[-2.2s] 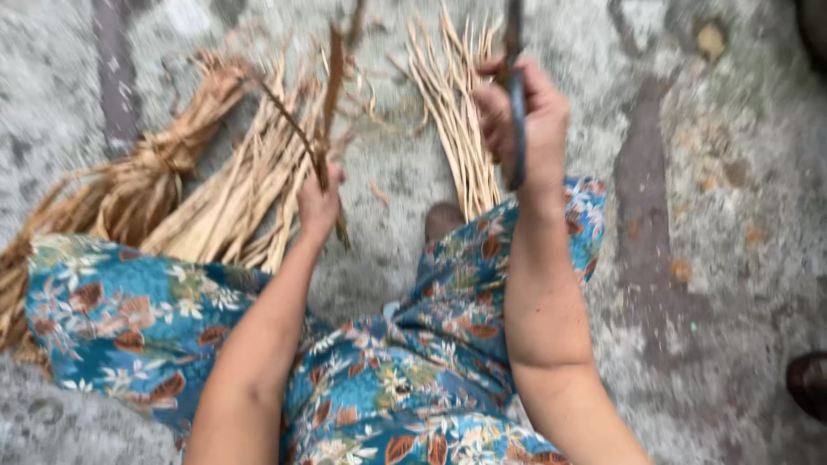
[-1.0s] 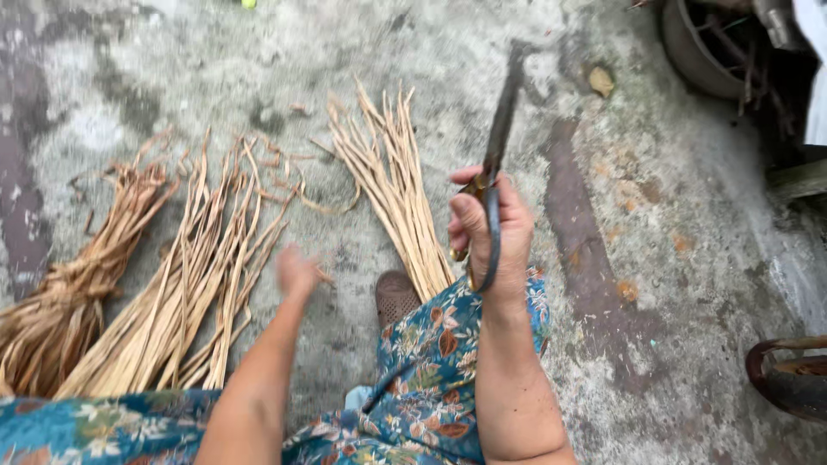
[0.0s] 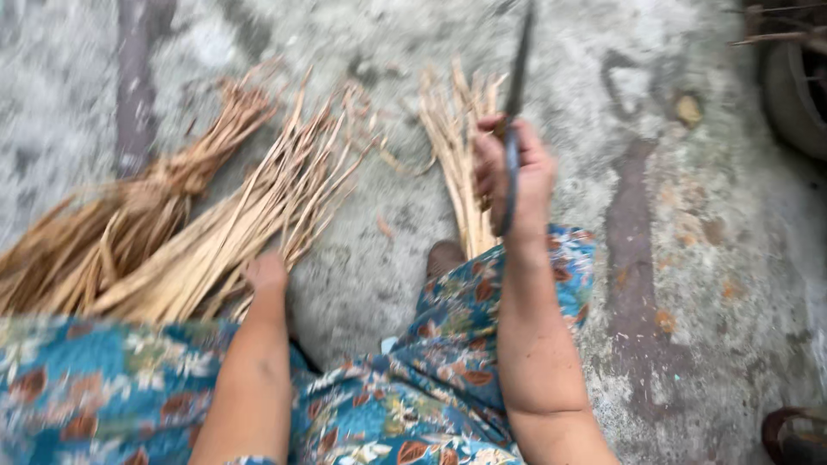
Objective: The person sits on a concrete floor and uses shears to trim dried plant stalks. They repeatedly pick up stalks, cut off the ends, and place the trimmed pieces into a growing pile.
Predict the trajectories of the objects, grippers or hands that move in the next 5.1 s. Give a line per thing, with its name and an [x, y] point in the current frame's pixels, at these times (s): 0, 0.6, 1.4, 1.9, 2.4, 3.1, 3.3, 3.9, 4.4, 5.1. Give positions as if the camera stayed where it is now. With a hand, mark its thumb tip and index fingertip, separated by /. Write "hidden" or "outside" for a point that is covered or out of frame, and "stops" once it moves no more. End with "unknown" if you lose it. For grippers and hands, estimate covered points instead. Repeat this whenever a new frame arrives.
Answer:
large metal shears: [509, 123] [534, 127] [516, 113] [517, 124] [497, 116] [488, 123] [494, 124] [494, 135] [498, 138] [562, 197]
small bunch of dried stalks: hidden [298, 212] [219, 177] [329, 238] [264, 161] [300, 206] [298, 206] [304, 203] [299, 179] [365, 169]
left hand: [277, 251]/[279, 253] [290, 251]/[281, 241] [231, 158]/[236, 150] [315, 261]/[306, 255] [272, 205]/[277, 205] [338, 217]/[336, 213] [337, 216]/[339, 210] [338, 209]/[325, 199] [325, 180]/[327, 174] [371, 186]/[361, 182]
right hand: [481, 135]/[486, 124] [508, 134]/[509, 133] [492, 125]/[490, 123] [493, 132]/[493, 132] [467, 132]/[471, 128] [457, 140]/[463, 133] [465, 137]/[469, 130] [471, 139]/[472, 130] [471, 154]/[473, 148] [522, 221]/[530, 206]

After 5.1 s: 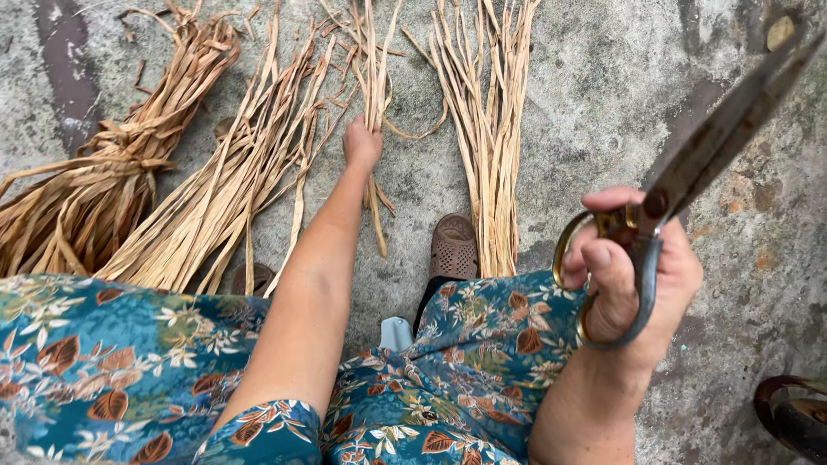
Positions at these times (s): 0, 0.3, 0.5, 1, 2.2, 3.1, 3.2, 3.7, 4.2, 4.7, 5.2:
large metal shears: [650, 211] [650, 210] [643, 203] [623, 179] [445, 113] [363, 149] [359, 153] [368, 139] [458, 110] [454, 130] [481, 124]
small bunch of dried stalks: [373, 97] [374, 111] [348, 91] [313, 124] [329, 143] [320, 160] [320, 161] [278, 144] [211, 126] [215, 174] [256, 188]
left hand: [381, 119]/[369, 113] [376, 147]/[369, 135] [363, 118]/[360, 113] [343, 138]/[342, 129] [370, 171]/[377, 158] [353, 159]/[370, 149] [351, 163]/[363, 144] [325, 144]/[325, 138] [254, 138]/[284, 126] [256, 219]/[267, 200] [272, 250]/[283, 231]
right hand: [594, 242]/[597, 205] [596, 244]/[597, 209] [591, 234]/[593, 201] [580, 201]/[576, 172] [399, 142]/[423, 121] [349, 188]/[352, 153] [348, 195]/[350, 154] [364, 179]/[368, 152] [417, 146]/[432, 113] [417, 191]/[427, 120] [441, 174]/[448, 134]

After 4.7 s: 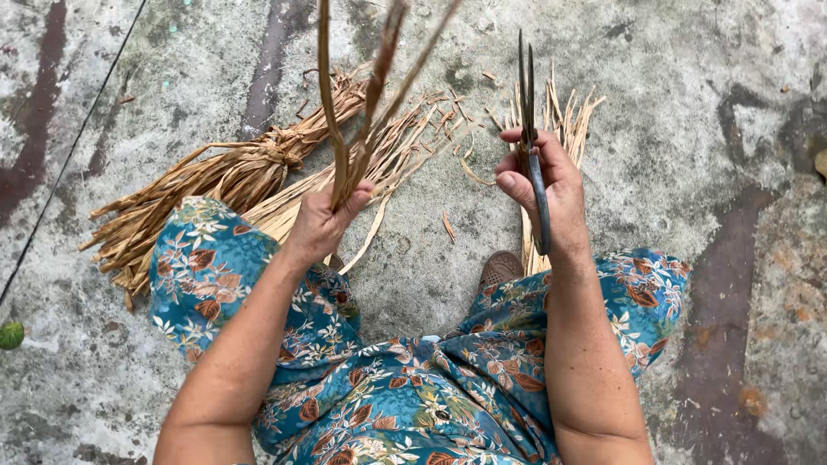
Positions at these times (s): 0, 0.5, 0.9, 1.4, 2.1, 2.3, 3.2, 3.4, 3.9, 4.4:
large metal shears: [529, 139] [549, 137] [471, 177] [467, 184] [469, 179] [479, 163] [486, 173] [445, 202] [454, 170] [484, 157]
small bunch of dried stalks: [349, 161] [372, 177] [366, 178] [377, 172] [378, 172] [368, 172] [265, 165] [231, 163] [260, 166] [329, 164]
left hand: [366, 198]/[374, 191] [369, 225]/[379, 216] [369, 220]/[378, 213] [372, 222]/[380, 212] [368, 221]/[378, 215] [363, 215]/[373, 213] [281, 182]/[315, 182] [246, 175]/[288, 169] [277, 184]/[311, 187] [331, 197]/[339, 189]
right hand: [495, 177]/[509, 136] [515, 165]/[522, 148] [453, 216]/[461, 186] [450, 220]/[458, 194] [449, 206]/[461, 189] [457, 193]/[468, 177] [463, 199]/[468, 182] [435, 238]/[441, 214] [437, 189]/[440, 182] [457, 191]/[470, 150]

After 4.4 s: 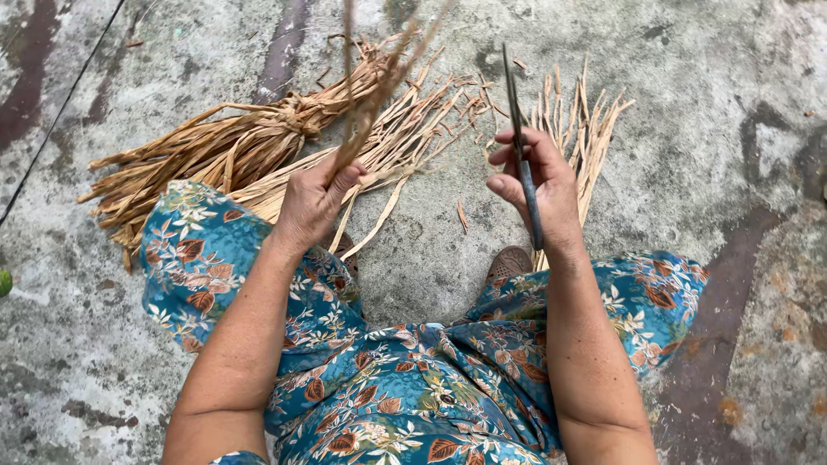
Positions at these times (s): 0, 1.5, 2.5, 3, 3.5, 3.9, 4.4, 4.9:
large metal shears: [519, 146] [614, 134] [771, 205] [815, 255] [690, 257] [665, 219] [665, 185] [680, 155]
small bunch of dried stalks: [355, 136] [344, 130] [440, 145] [554, 184] hidden hidden hidden hidden
small bunch of dried stalks: hidden hidden hidden hidden hidden hidden [368, 193] [325, 133]
left hand: [356, 170]/[361, 164] [350, 184]/[354, 178] [465, 143]/[471, 153] [590, 206]/[564, 202] [382, 207]/[357, 179] [354, 218]/[346, 184] [348, 211]/[345, 205] [340, 104]/[341, 109]
right hand: [488, 178]/[504, 137] [584, 145]/[590, 130] [751, 231]/[724, 200] [804, 282]/[763, 244] [730, 267]/[697, 241] [690, 217]/[663, 202] [679, 198]/[656, 184] [672, 176]/[648, 162]

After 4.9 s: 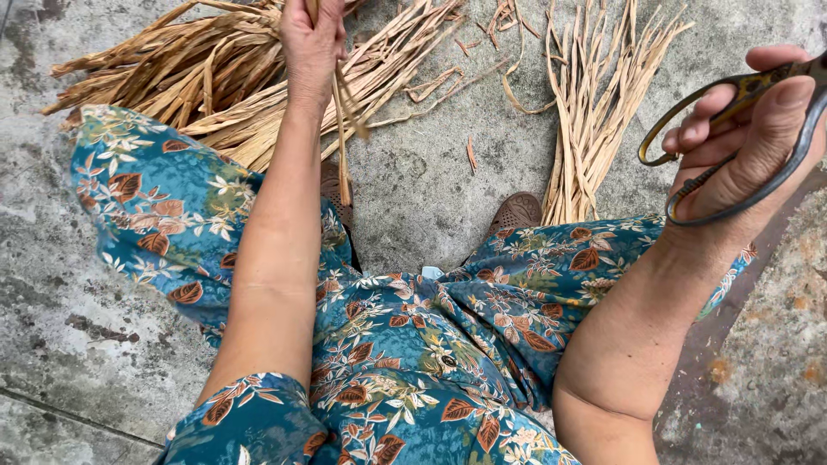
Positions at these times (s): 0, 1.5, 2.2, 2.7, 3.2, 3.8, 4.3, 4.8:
large metal shears: [801, 84] [703, 67] [567, 79] [583, 74] [617, 51] [629, 59] [626, 60] [623, 62]
small bunch of dried stalks: [320, 32] [394, 46] [392, 74] [336, 56] [341, 74] [354, 93] [350, 85] [375, 90]
left hand: outside [405, 66]/[427, 66] [394, 111]/[407, 106] [334, 94]/[372, 97] [343, 116]/[380, 117] [360, 126]/[386, 125] [353, 122]/[382, 117] [374, 130]/[390, 128]
right hand: [784, 114]/[746, 93] [655, 78]/[663, 57] [526, 127]/[545, 95] [557, 88]/[558, 78] [594, 61]/[574, 69] [597, 73]/[596, 63] [594, 74]/[595, 67] [583, 83]/[589, 80]

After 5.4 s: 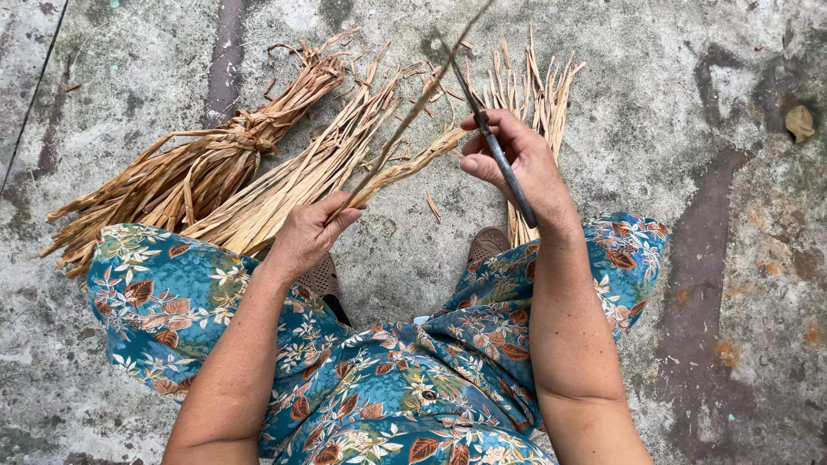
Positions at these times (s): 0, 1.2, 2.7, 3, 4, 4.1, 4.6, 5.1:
large metal shears: [479, 116] [541, 117] [640, 154] [588, 99] [580, 86] [583, 82] [584, 85] [573, 83]
small bunch of dried stalks: [375, 178] [359, 161] hidden hidden hidden hidden hidden hidden
small bunch of dried stalks: hidden hidden hidden hidden [286, 120] [278, 119] [248, 103] [221, 103]
left hand: [359, 214]/[362, 204] [380, 182]/[380, 191] [332, 206]/[313, 193] [297, 214]/[289, 203] [294, 155]/[276, 147] [290, 146]/[268, 141] [264, 127]/[254, 128] [240, 123]/[238, 120]
right hand: [461, 165]/[467, 126] [511, 129]/[519, 114] [663, 161]/[641, 151] [573, 121]/[571, 118] [556, 94]/[553, 88] [557, 92]/[554, 85] [557, 93]/[556, 87] [545, 91]/[544, 87]

